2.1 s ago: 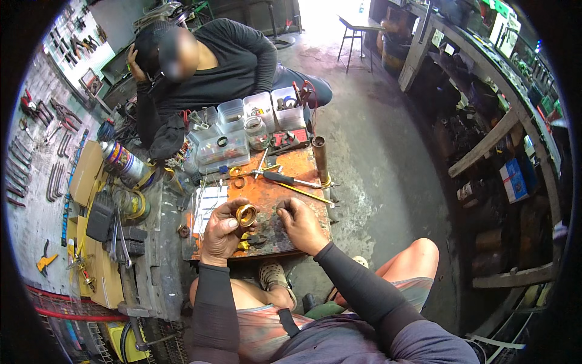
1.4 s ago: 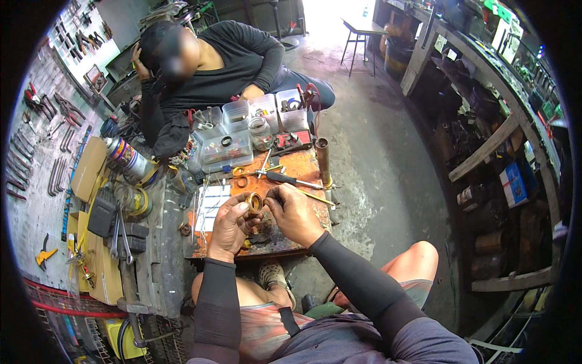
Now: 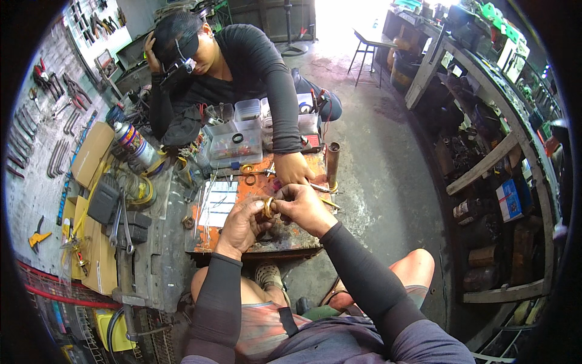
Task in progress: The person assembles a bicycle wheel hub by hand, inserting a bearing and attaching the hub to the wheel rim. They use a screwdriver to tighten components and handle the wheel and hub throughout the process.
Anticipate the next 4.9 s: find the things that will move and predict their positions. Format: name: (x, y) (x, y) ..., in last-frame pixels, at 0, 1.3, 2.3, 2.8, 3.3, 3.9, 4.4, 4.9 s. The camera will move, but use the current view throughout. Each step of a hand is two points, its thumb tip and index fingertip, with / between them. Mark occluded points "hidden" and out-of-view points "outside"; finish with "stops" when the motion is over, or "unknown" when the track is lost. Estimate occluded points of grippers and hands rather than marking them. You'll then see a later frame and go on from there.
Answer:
right hand: (272, 204)/(276, 205) (275, 202)/(278, 204) (276, 203)/(277, 202) (281, 207)/(279, 205) (275, 205)/(279, 205) (280, 200)/(280, 199) (316, 200)/(318, 195) (307, 221)/(303, 213)

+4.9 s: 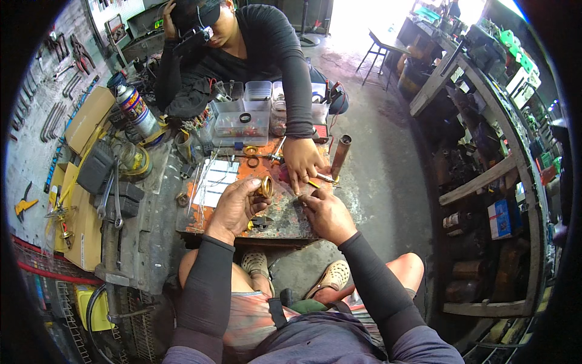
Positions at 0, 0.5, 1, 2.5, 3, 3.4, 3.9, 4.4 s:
gold headset bearing cup: (266, 187) (267, 188) (266, 187) (268, 192) (267, 189) (270, 190) (268, 189) (250, 187)
left hand: (254, 180)/(264, 181) (255, 180)/(266, 182) (254, 180)/(263, 182) (255, 183)/(265, 184) (255, 182)/(265, 180) (257, 182)/(267, 180) (255, 181)/(266, 180) (235, 180)/(247, 182)
right hand: (306, 211)/(303, 202) (304, 211)/(304, 210) (303, 208)/(306, 205) (277, 192)/(284, 190) (275, 187)/(280, 184) (276, 186)/(277, 183) (277, 184)/(275, 182) (300, 188)/(299, 183)

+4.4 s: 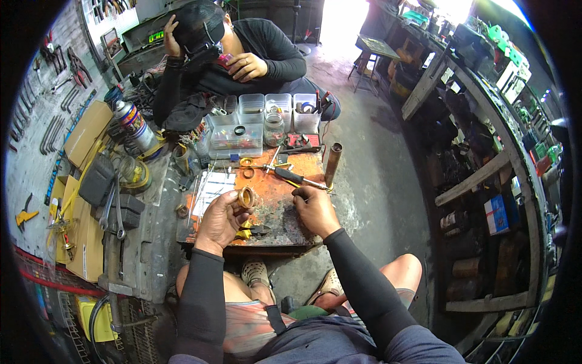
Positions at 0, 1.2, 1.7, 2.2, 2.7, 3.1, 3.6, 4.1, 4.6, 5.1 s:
gold headset bearing cup: (246, 197) (250, 196) (256, 196) (258, 198) (261, 198) (262, 200) (266, 202) (265, 206) (231, 197) (240, 193)
dark bearing retainer ring: (248, 173) (278, 195) (282, 194) (264, 197) (266, 199) (267, 201) (269, 202) (249, 199) (232, 197) (240, 193)
thin gold headset ring: (246, 163) (246, 163) (246, 163) (246, 163) (246, 163) (246, 163) (246, 163) (246, 163) (246, 161) (260, 181)
left hand: (232, 191)/(243, 192) (236, 191)/(248, 192) (242, 190)/(254, 191) (244, 191)/(255, 191) (248, 194)/(258, 193) (251, 195)/(261, 194) (251, 196)/(264, 194) (265, 205)/(272, 199) (226, 193)/(234, 188) (228, 187)/(240, 182)
right hand: (295, 196)/(294, 192) (282, 202)/(278, 185) (288, 197)/(282, 181) (266, 204)/(268, 188) (269, 207)/(268, 193) (269, 208)/(269, 195) (273, 207)/(274, 193) (272, 213)/(269, 199) (251, 167)/(253, 164) (258, 174)/(257, 172)

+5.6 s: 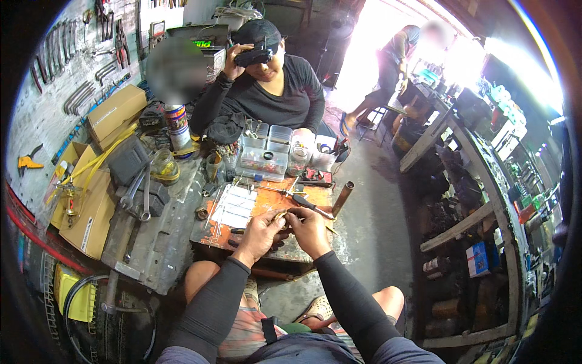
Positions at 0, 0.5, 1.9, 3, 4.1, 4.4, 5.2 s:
gold headset bearing cup: (279, 218) (325, 261) (302, 237) (309, 235) (301, 260) (302, 255) (310, 270)
silver bicycle fork: (334, 214) (334, 214) (326, 221) (349, 233) (345, 259) (342, 264) (334, 276)
left hand: (283, 220)/(288, 211) (325, 271)/(327, 245) (308, 248)/(300, 230) (318, 248)/(303, 222) (310, 272)/(295, 246) (310, 266)/(298, 243) (317, 281)/(309, 258)
right hand: (287, 215)/(288, 212) (327, 267)/(328, 252) (336, 236)/(337, 232) (342, 244)/(352, 225) (347, 270)/(351, 249) (343, 276)/(347, 255) (332, 287)/(336, 265)

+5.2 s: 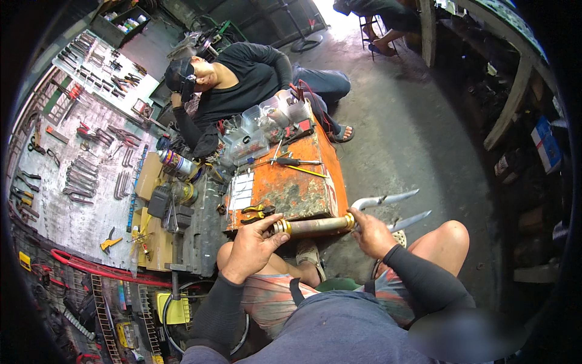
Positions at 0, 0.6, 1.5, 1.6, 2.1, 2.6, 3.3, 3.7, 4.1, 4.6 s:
gold headset bearing cup: (282, 227) (297, 215) (326, 226) (325, 224) (333, 223) (339, 227) stops
silver bicycle fork: (351, 221) (343, 226) (349, 234) (347, 237) (346, 241) (349, 245) stops
left hand: (289, 237)/(283, 216) (296, 229)/(302, 200) (327, 237)/(330, 213) (327, 236)/(328, 212) (339, 231)/(334, 210) (326, 226)/(336, 216) (331, 228)/(338, 219) (332, 228)/(340, 220) (331, 229)/(339, 221) (335, 230)/(346, 221)
right hand: (354, 234)/(350, 209) (332, 242)/(348, 214) (346, 238)/(356, 214) (348, 231)/(352, 211) (338, 222)/(334, 211) (343, 222)/(340, 215) (346, 223)/(344, 220) (342, 225)/(343, 221) stops

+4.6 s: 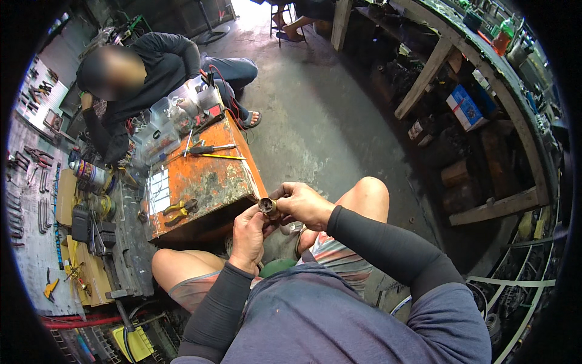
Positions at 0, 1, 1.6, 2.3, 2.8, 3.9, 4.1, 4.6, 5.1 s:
gold headset bearing cup: (269, 208) (278, 216) (264, 191) (208, 152) (203, 178) (167, 220) (177, 217) (183, 205) (235, 205)
silver bicycle fork: (285, 223) (285, 222) (265, 202) (215, 164) (210, 191) (171, 231) (179, 228) (183, 216) (230, 215)
brownish metal headset locknut: (142, 217) (142, 217) (142, 217) (142, 217) (142, 217) (149, 212) (150, 213) (132, 168) (163, 124)
left hand: (263, 211)/(272, 200) (278, 220)/(281, 212) (268, 206)/(262, 187) (220, 178)/(205, 145) (221, 203)/(216, 180) (175, 248)/(173, 215) (183, 245)/(181, 212) (191, 230)/(187, 200) (239, 227)/(237, 202)
right hand: (270, 204)/(269, 203) (282, 214)/(281, 211) (303, 206)/(301, 187) (262, 211)/(264, 177) (261, 162)/(259, 156) (158, 215)/(155, 203) (158, 215)/(155, 204) (145, 155)/(148, 149) (191, 126)/(197, 98)

